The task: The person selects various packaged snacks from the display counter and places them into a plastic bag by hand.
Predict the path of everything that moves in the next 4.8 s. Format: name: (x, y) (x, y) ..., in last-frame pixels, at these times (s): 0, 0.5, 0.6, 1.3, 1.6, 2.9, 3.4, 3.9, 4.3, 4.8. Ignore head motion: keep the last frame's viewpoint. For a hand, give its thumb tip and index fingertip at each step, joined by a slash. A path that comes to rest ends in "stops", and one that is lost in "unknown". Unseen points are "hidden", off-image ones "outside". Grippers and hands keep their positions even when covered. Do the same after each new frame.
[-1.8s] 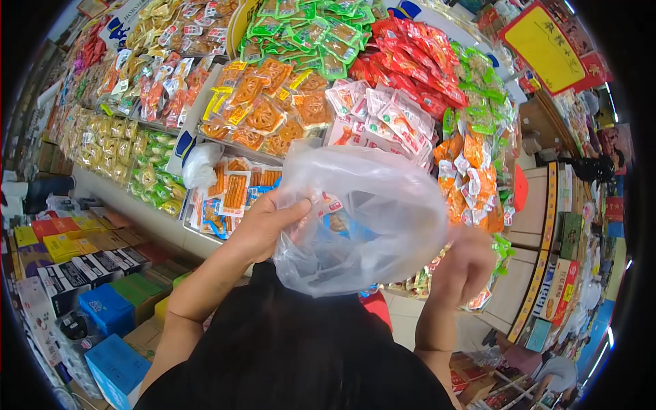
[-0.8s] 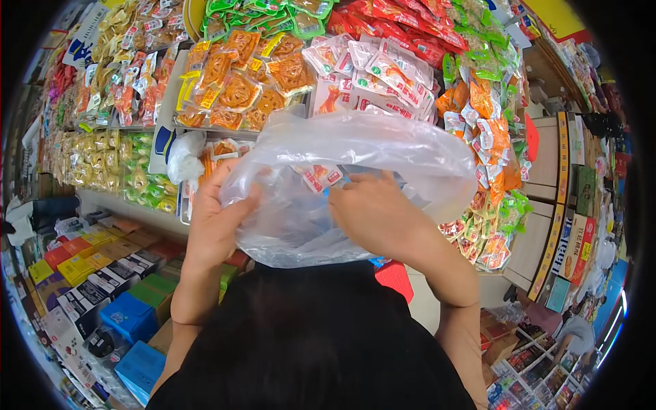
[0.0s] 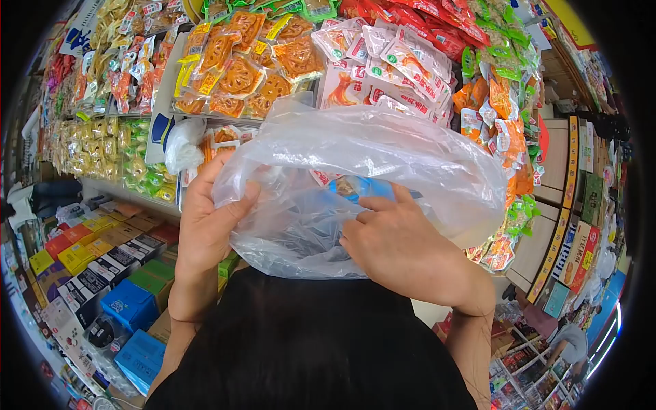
translucent plastic bag: (354, 190) (352, 187) (353, 187) (344, 171) (339, 165) (354, 173) (363, 198) (366, 200) (363, 199) (360, 202)
left hand: (255, 189)/(256, 155) (254, 191)/(255, 156) (256, 191)/(257, 156) (278, 181)/(278, 146) (275, 164)/(276, 132) (277, 176)/(275, 131) (287, 216)/(286, 172) (286, 220)/(285, 181) (277, 215)/(276, 170) (244, 211)/(248, 153)
right hand: (360, 246)/(370, 244) (362, 241)/(370, 239) (364, 239)/(372, 236) (328, 154)/(323, 142) (332, 160)/(324, 146) (430, 266)/(423, 251) (364, 250)/(360, 243) (369, 270)/(363, 261) (369, 250)/(352, 231) (400, 276)/(378, 253)

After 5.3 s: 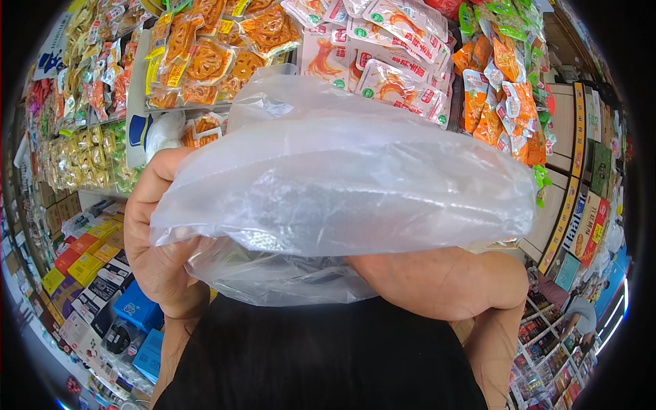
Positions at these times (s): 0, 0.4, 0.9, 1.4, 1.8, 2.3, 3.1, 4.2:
translucent plastic bag: (340, 193) (339, 193) (342, 206) (338, 199) (340, 200) (350, 199) (366, 180) (366, 186)
pink and white snack packet: hidden hidden hidden hidden hidden hidden (404, 198) (368, 207)
left hand: (192, 229)/(194, 155) (187, 230)/(189, 156) (209, 238)/(224, 172) (254, 268)/(265, 173) (249, 266)/(267, 177) (277, 249)/(311, 180) (305, 223)/(337, 179) (306, 186)/(337, 155)
right hand: (377, 251)/(364, 215) (377, 264)/(367, 241) (386, 241)/(376, 220) (386, 223)/(377, 194) (381, 221)/(373, 189) (391, 208)/(386, 172) (458, 189)/(466, 152) (416, 225)/(422, 214)

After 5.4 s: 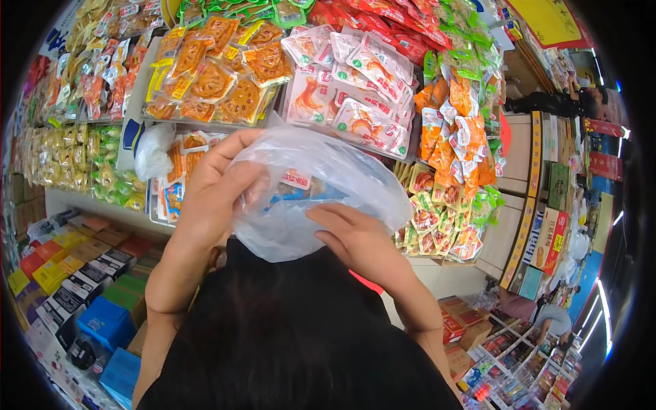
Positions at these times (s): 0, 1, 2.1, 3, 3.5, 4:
translucent plastic bag: (318, 193) (297, 214) (343, 218) (337, 231) (343, 221) (352, 244)
pink and white snack packet: (296, 180) (285, 202) (290, 193) (312, 223) hidden hidden
left hand: (258, 162)/(274, 140) (202, 170)/(220, 146) (316, 233)/(319, 203) (307, 240)/(311, 212) (341, 254)/(343, 226) (332, 271)/(331, 232)
right hand: (322, 236)/(315, 214) (329, 262)/(324, 243) (287, 171)/(277, 161) (343, 216)/(339, 199) (361, 213)/(360, 204) (341, 277)/(332, 264)

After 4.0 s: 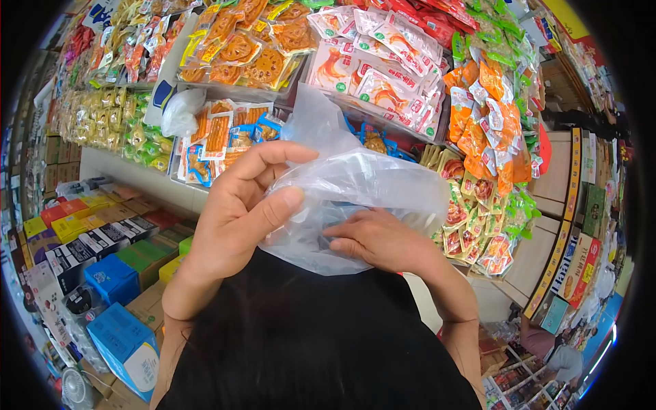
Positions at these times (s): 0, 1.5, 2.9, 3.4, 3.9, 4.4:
translucent plastic bag: (348, 197) (362, 182) (346, 181) (344, 180) (335, 175) (354, 189)
pink and white snack packet: (406, 47) (406, 47) (398, 36) (435, 38) (364, 189) (350, 182)
left hand: (301, 195)/(311, 155) (314, 153)/(319, 148) (291, 163)/(297, 155) (288, 155)/(295, 154) (264, 143)/(277, 137) (292, 167)/(304, 160)
right hand: (337, 245)/(333, 234) (417, 172)/(409, 147) (396, 50)/(397, 33) (452, 45)/(428, 35) (371, 184)/(364, 174) (323, 145)/(315, 144)

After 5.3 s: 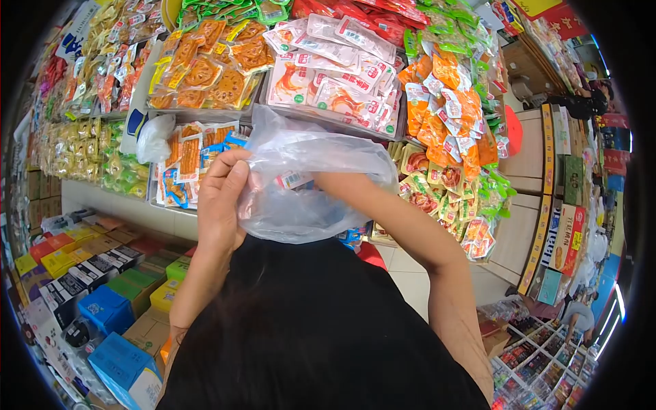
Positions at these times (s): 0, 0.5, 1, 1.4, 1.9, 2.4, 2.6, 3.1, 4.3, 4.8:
translucent plastic bag: (316, 179) (318, 184) (329, 175) (336, 184) stops
orange and white snack packets: hidden hidden hidden (470, 112) (470, 112) (469, 111) (470, 107) (468, 109) (498, 122) (464, 128)
left hand: (240, 162)/(247, 158) (244, 162)/(251, 157) (256, 152)/(264, 143) (257, 162)/(262, 153) (258, 167)/(263, 161) stops
right hand: (312, 164)/(304, 154) (313, 178)/(304, 154) (318, 183)/(322, 157) (431, 165)/(434, 153) (456, 141)/(472, 100) (456, 135)/(471, 101) (469, 128)/(485, 100) (454, 126)/(460, 98) (494, 125)/(484, 111) (462, 130)/(447, 123)

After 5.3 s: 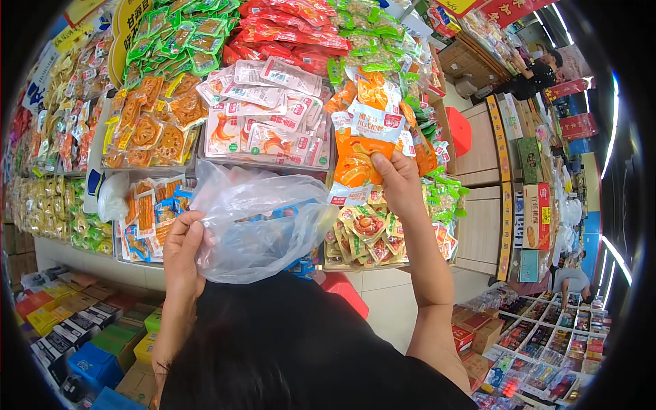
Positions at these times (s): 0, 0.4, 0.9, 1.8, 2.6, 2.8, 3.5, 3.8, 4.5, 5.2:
translucent plastic bag: (262, 223) (260, 225) (236, 226) (252, 227) (271, 231) (275, 234) (282, 240) (283, 240) (274, 236) (267, 230)
pink and white snack packet: hidden hidden hidden hidden (248, 225) (253, 228) (289, 234) (291, 236) (283, 228) (270, 222)
orange and white snack packets: (364, 156) (352, 156) (251, 240) (237, 233) (287, 249) (290, 254) (301, 268) (303, 270) (294, 267) (288, 254)
left hand: (197, 222)/(201, 216) (196, 222)/(202, 215) (188, 220)/(194, 212) (186, 216)/(192, 205) (235, 358)/(239, 343) outside outside outside unknown
right hand: (376, 156)/(362, 150) (365, 166)/(355, 160) (276, 237)/(273, 229) (261, 245)/(258, 232) (301, 263)/(303, 261) (306, 261)/(300, 253) (305, 276)/(299, 266) (309, 277)/(303, 268) (316, 268)/(312, 260) (333, 246)/(328, 237)

